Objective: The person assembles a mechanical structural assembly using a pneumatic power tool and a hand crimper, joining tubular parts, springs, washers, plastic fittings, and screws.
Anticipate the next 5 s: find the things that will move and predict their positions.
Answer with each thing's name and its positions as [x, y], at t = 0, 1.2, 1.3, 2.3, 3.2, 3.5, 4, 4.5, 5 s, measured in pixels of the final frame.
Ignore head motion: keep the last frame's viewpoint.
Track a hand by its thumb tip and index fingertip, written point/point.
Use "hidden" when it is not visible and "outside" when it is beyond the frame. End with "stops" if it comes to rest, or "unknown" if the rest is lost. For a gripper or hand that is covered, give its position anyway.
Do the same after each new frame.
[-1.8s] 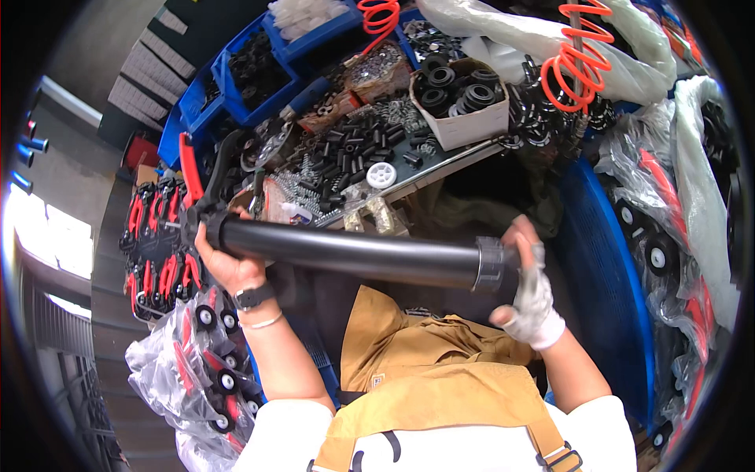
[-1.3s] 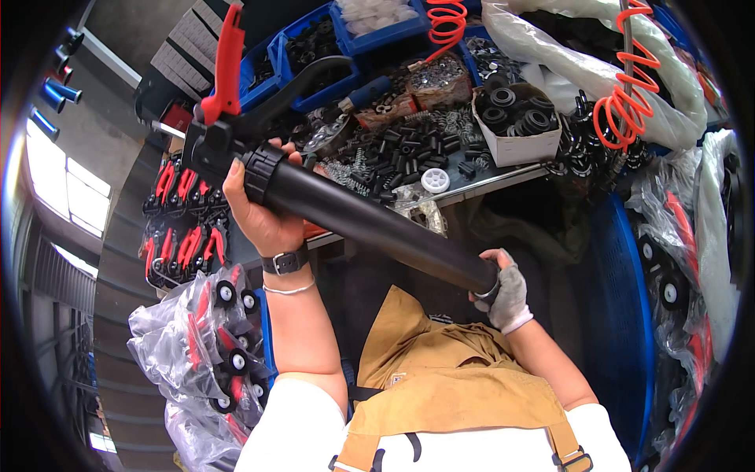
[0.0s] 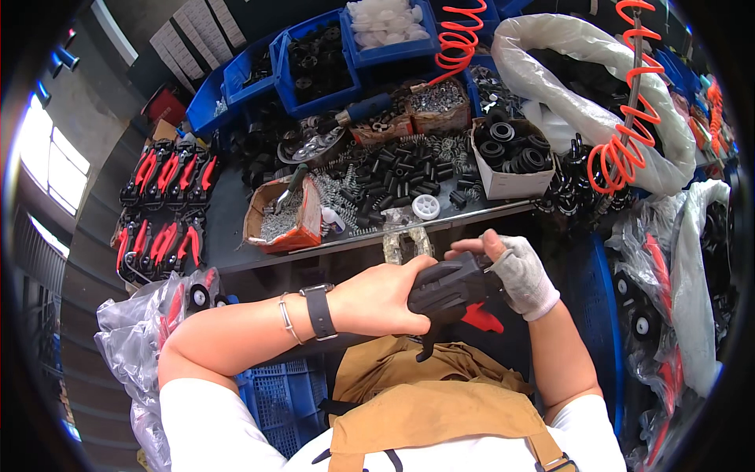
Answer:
black-barrel caulking gun with red trigger: [454, 293] [649, 305] [648, 304] [638, 209] [648, 216] [644, 217] [368, 205] [101, 349] [184, 405]
clear plastic packaging bag: [549, 124] [548, 136] [547, 133] [548, 97] [578, 115] [617, 186] [359, 222] [108, 348] [183, 406]
left hand: [424, 325]/[428, 267] [535, 124]/[546, 116] [537, 123]/[546, 115] [509, 72]/[534, 43] [499, 153]/[488, 147] [528, 366]/[534, 367] [318, 205]/[359, 252] [105, 379]/[74, 374] [172, 415]/[163, 426]
right hand: [486, 231]/[457, 253] [543, 304]/[575, 279] [543, 304]/[575, 279] [611, 382]/[601, 331] [645, 376]/[602, 357] [646, 332]/[606, 288] [479, 210]/[437, 190] [409, 152]/[394, 138] [336, 269]/[331, 256]

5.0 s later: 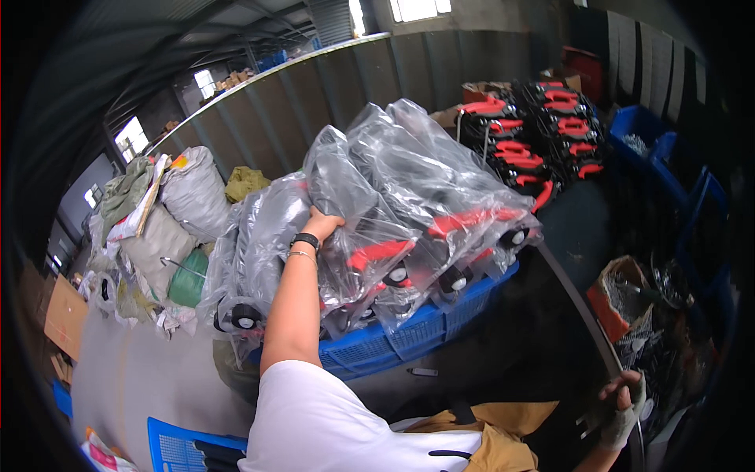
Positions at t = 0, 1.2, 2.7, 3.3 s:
black-barrel caulking gun with red trigger: [354, 224] [455, 206] stops
clear plastic packaging bag: [354, 224] [453, 203] stops
red and black gun handle assembly: [533, 195] [533, 195] [525, 181] [570, 270]
left hand: [342, 220]/[316, 206] [537, 293]/[531, 289] [541, 204]/[537, 177] [586, 307]/[607, 289]
right hand: [625, 388]/[624, 371] [512, 438]/[525, 428] [514, 409]/[525, 401] [592, 405]/[592, 404]

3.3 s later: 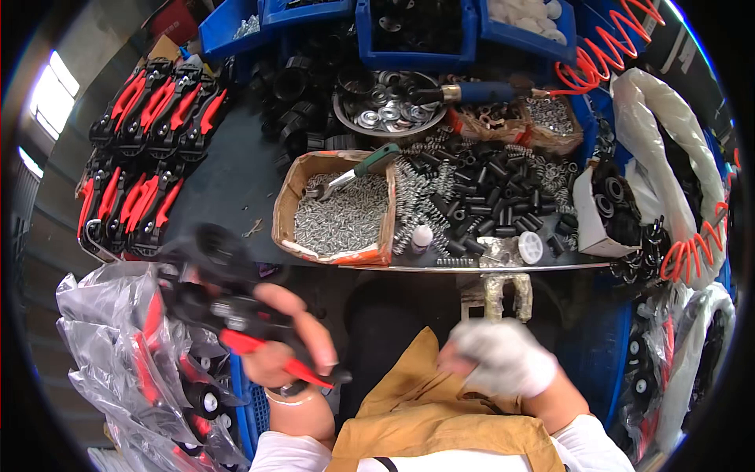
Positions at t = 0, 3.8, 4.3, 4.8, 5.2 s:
red and black gun handle assembly: [236, 313] hidden hidden [546, 280] [503, 262]

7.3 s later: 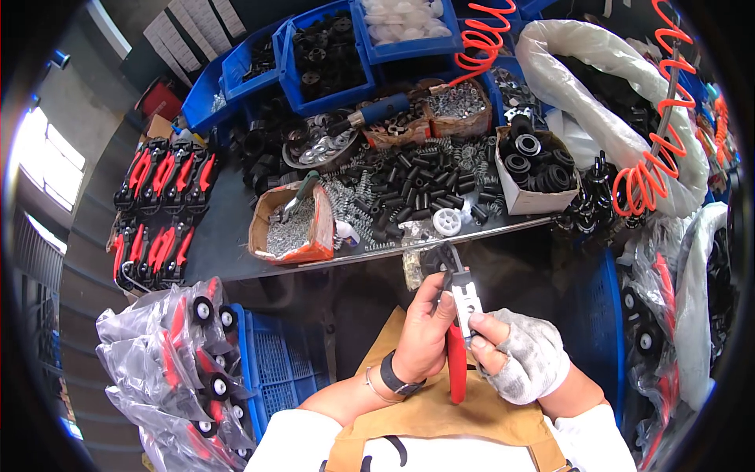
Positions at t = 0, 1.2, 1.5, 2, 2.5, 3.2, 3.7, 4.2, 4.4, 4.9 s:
red and black gun handle assembly: [455, 313] [454, 349] [458, 335] [435, 263] [447, 265] [412, 256] [268, 228] [261, 258] [299, 300] [295, 229]
silver metal release plate: [467, 307] [476, 332] [468, 318] [424, 235] [446, 238] [412, 233] [290, 244] [288, 287] [305, 282] [373, 261]
long steel plunger rod: hidden hidden hidden [597, 164] [614, 278] [498, 295] [371, 301] [344, 323] [371, 372] [392, 339]
left hand: [444, 294]/[457, 269] [469, 349]/[492, 313] [464, 324]/[481, 293] [427, 245]/[444, 214] [438, 250]/[457, 218] [410, 251]/[398, 205] [294, 267]/[272, 210] [241, 289]/[260, 266] [278, 293]/[273, 285] [292, 274]/[275, 232]
right hand: [479, 348]/[474, 342] [491, 337]/[485, 308] [499, 328]/[497, 286] [599, 181]/[602, 177] [609, 246]/[619, 206] [561, 377]/[560, 360] [412, 185]/[409, 184] [404, 128]/[403, 117] [405, 131]/[404, 116] [397, 116]/[385, 105]

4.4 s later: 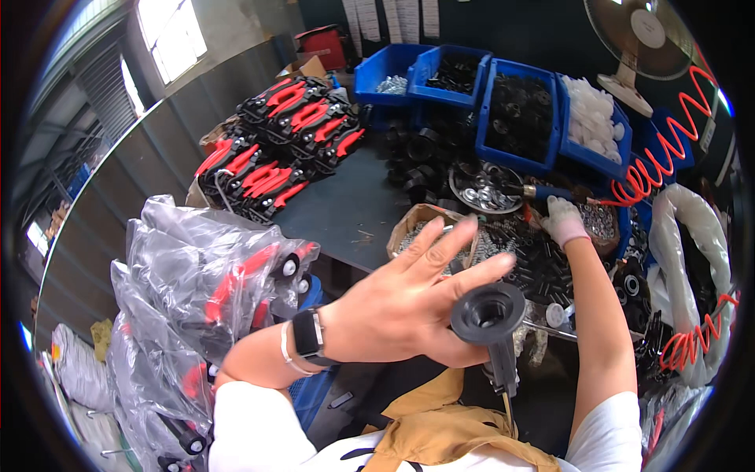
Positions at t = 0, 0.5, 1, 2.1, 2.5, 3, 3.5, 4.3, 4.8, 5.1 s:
red and black gun handle assembly: [495, 336] [510, 275] [631, 268] [498, 385] [512, 366] [516, 379] stops
silver metal release plate: [491, 321] [571, 332] [645, 336] hidden hidden hidden hidden hidden hidden hidden
long steel plunger rod: [508, 411] [525, 390] [590, 398] [550, 342] [524, 339] [536, 342] stops
small metal sleeve: hidden [574, 219] [684, 284] hidden hidden hidden hidden hidden hidden hidden
black ribbed barrel cap: hidden hidden hidden hidden hidden hidden hidden [498, 287] [535, 342] [538, 341]
left hand: [471, 320]/[512, 322] [487, 309]/[516, 275] [625, 314]/[650, 283] [476, 438]/[501, 460] [497, 402]/[536, 396] [469, 370]/[490, 361] [465, 171]/[460, 163] [499, 304]/[472, 261] [532, 372]/[534, 329] [509, 150]/[507, 139]
right hand: [546, 219]/[551, 205] [582, 221]/[575, 206] [677, 311]/[683, 307] [529, 379]/[515, 365] [560, 337]/[558, 339] [514, 258]/[512, 250] [535, 346]/[544, 330] [530, 361]/[546, 337] [551, 302]/[554, 288] [485, 298]/[483, 276]

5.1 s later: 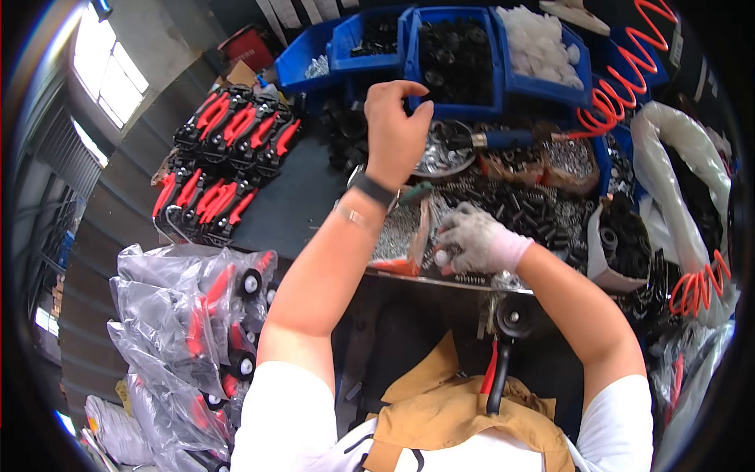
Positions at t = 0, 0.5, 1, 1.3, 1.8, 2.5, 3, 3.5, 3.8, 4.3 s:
small white glue bottle: [444, 260] [516, 288] [545, 291] [542, 324] [547, 336] [544, 340] [544, 343] [449, 253] [437, 257] [437, 257]
black plastic plunger disc: hidden hidden [505, 305] [504, 336] [505, 342] [504, 339] [506, 343] [489, 336] [475, 328] [520, 316]
left hand: [427, 104]/[421, 93] [463, 82]/[461, 79] [500, 322]/[505, 285] [502, 354]/[503, 313] [503, 360]/[506, 321] [504, 348]/[500, 325] [500, 329]/[498, 335] [476, 331]/[483, 321] [472, 335]/[472, 309] [516, 330]/[525, 308]
right hand: [447, 272]/[441, 248] [507, 310]/[510, 282] [545, 292]/[554, 273] [553, 318]/[553, 308] [558, 332]/[559, 326] [556, 338]/[557, 332] [556, 339]/[556, 335] [448, 275]/[449, 246] [450, 252]/[442, 221] [483, 151]/[468, 128]

